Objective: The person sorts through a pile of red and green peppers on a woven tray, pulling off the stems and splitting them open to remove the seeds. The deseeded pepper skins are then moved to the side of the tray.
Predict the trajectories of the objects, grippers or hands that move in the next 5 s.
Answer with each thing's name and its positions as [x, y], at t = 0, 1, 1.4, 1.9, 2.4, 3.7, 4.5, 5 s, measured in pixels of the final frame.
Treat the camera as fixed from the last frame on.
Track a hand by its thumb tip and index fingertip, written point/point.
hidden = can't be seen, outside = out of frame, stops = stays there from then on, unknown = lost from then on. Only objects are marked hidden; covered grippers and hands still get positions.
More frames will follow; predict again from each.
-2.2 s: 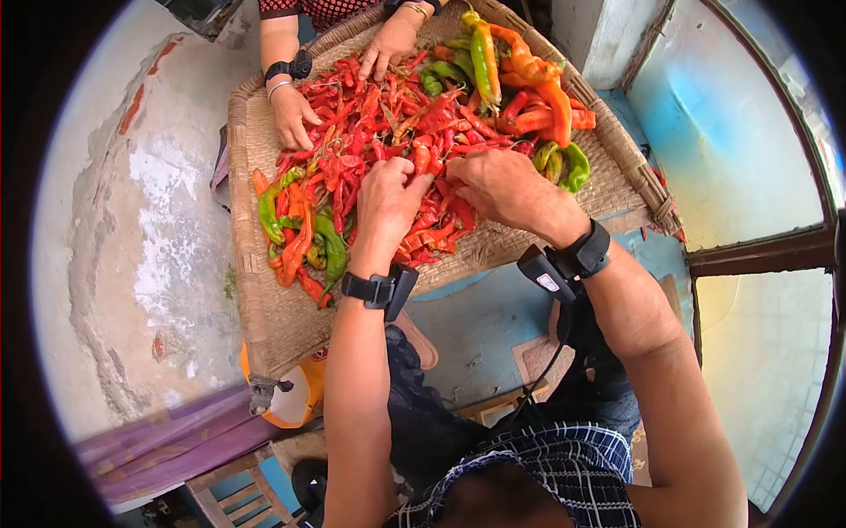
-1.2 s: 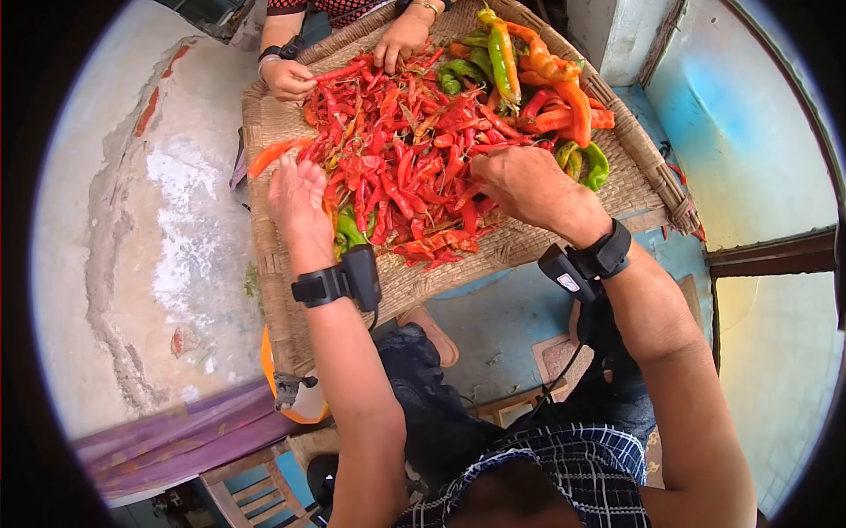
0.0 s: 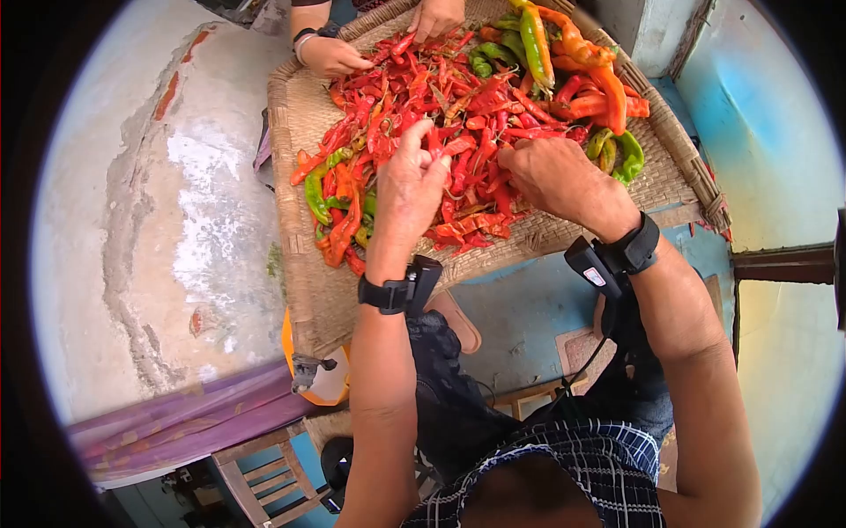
broad red pepper: [434, 140] [416, 110] hidden hidden hidden hidden hidden hidden
slender curved red chili pepper: hidden hidden hidden hidden hidden [481, 156] [376, 115] hidden
left hand: [443, 159]/[428, 126] [393, 129]/[390, 122] [439, 146]/[426, 144] [350, 114]/[344, 106] [455, 168]/[449, 173] [481, 164]/[471, 155] [360, 125]/[360, 122] [433, 179]/[438, 168]
right hand: [519, 177]/[521, 167] [524, 186]/[522, 172] [522, 189]/[521, 178] [522, 193]/[520, 175] [522, 188]/[523, 181] [526, 191]/[520, 177] [522, 190]/[518, 179] [514, 194]/[515, 185]

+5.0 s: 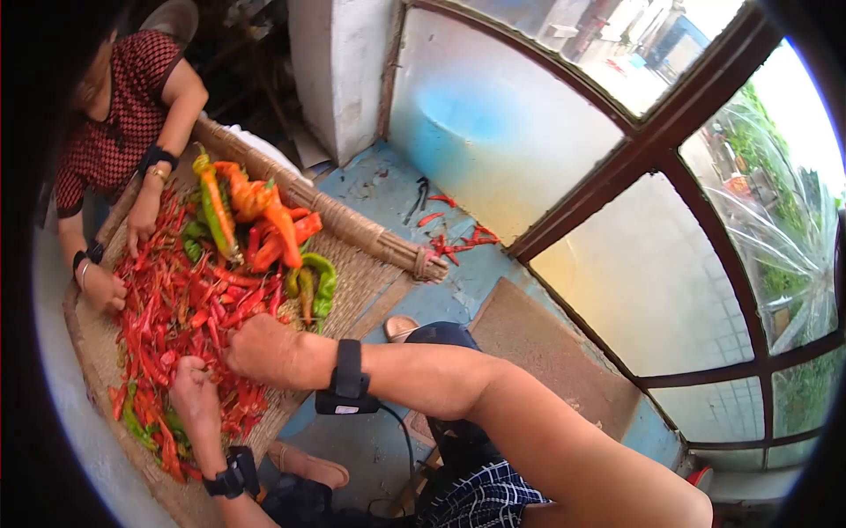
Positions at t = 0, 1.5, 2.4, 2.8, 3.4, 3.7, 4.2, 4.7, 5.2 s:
curved orange-red pepper: hidden [218, 351] [217, 347] [157, 356] hidden hidden hidden hidden hidden
left hand: [200, 378]/[197, 368] [222, 379]/[212, 365] [222, 359]/[209, 366] [152, 358]/[156, 347] [199, 359]/[191, 355] [169, 377]/[164, 366] [169, 363]/[158, 339] [139, 353]/[129, 346] [181, 349]/[170, 348]
right hand: [254, 364]/[251, 355] [242, 334]/[244, 328] [245, 340]/[245, 334] [251, 339]/[251, 334] [251, 339]/[249, 336] [251, 344]/[248, 341] [250, 346]/[247, 342] [252, 344]/[252, 335] [257, 346]/[251, 344]

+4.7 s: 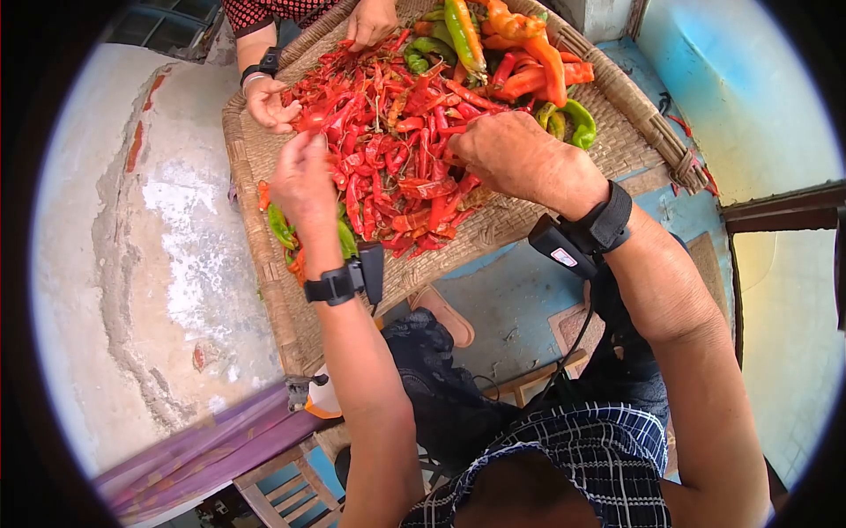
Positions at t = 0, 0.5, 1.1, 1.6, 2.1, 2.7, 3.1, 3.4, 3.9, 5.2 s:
wrinkled red chili pepper: hidden hidden hidden hidden hidden [371, 147] [260, 149] hidden hidden hidden
left hand: [321, 142]/[309, 135] [375, 150]/[362, 148] [364, 145]/[362, 129] [358, 126]/[356, 123] [383, 151]/[373, 150] [374, 149]/[377, 148] [290, 150]/[271, 145] [363, 175]/[356, 148] [365, 141]/[366, 141] [264, 161]/[261, 158]

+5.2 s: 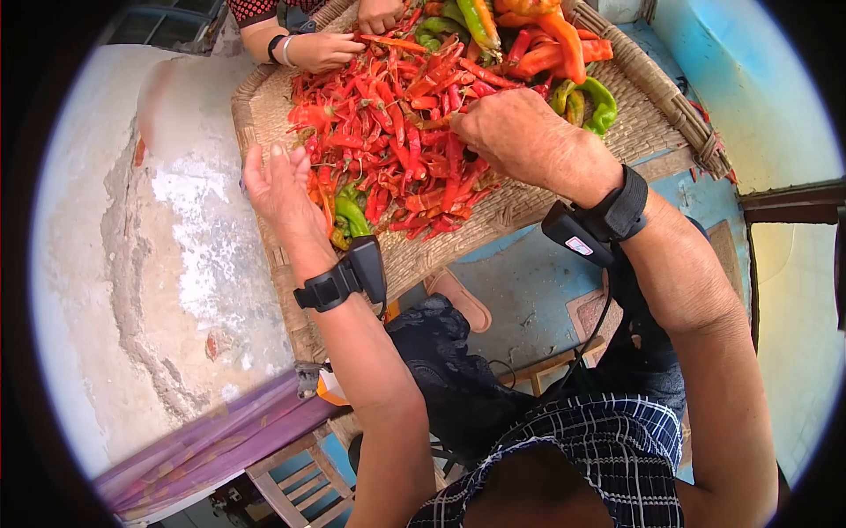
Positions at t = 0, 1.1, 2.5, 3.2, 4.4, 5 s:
left hand: [272, 144]/[269, 142] [349, 171]/[343, 166] [298, 151]/[303, 153] [367, 152]/[345, 131] [372, 143]/[367, 139] [377, 156]/[363, 138]
right hand: [484, 139]/[479, 134] [487, 147]/[483, 143] [490, 153]/[487, 150] [484, 159]/[486, 147] [485, 161]/[484, 152] [485, 159]/[483, 155]

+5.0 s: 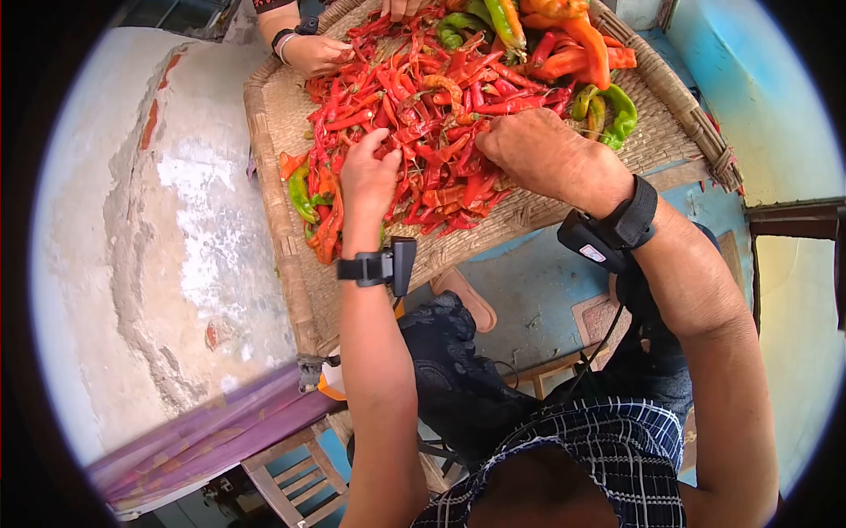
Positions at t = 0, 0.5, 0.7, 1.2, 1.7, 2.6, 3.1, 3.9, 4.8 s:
short red pepper: [386, 145] [281, 145] hidden hidden hidden hidden hidden hidden hidden
left hand: [394, 149]/[380, 130] [293, 144]/[268, 153] [394, 134]/[371, 130] [377, 129]/[376, 122] [367, 148]/[348, 141] [352, 125]/[342, 126] [394, 189]/[393, 172] [298, 151]/[292, 146] [407, 133]/[391, 111]

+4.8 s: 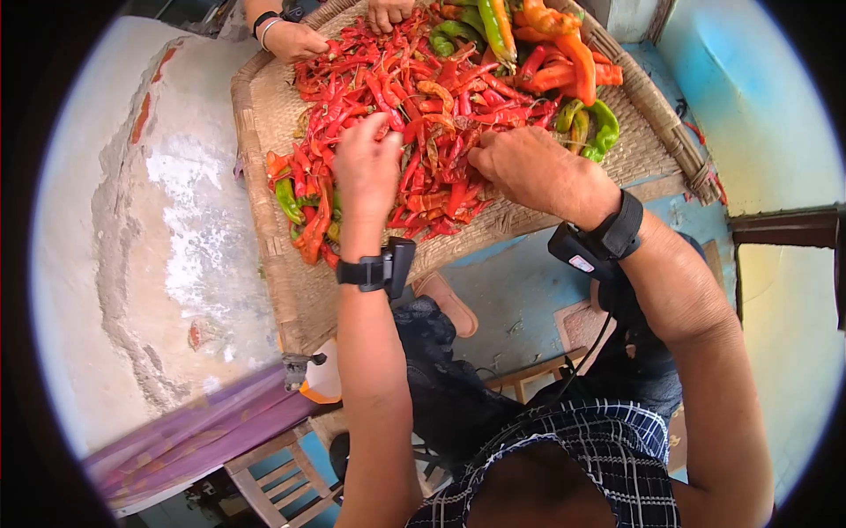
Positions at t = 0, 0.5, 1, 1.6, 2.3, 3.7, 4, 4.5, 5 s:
pointed red chili pepper: hidden hidden hidden hidden hidden [399, 123] [256, 162] hidden hidden
left hand: [396, 139]/[381, 117] [316, 128]/[309, 123] [426, 139]/[415, 144] [350, 129]/[347, 118] [346, 131]/[332, 121] [383, 121]/[388, 111] [306, 137]/[296, 123] [352, 130]/[344, 122] [450, 157]/[443, 148]
right hand: [497, 174]/[495, 164] [485, 139]/[487, 133] [448, 113]/[453, 115] [430, 111]/[433, 110] [461, 141]/[443, 135] [439, 126]/[444, 118] [450, 163]/[461, 148] [445, 130]/[444, 113] [460, 157]/[455, 143]

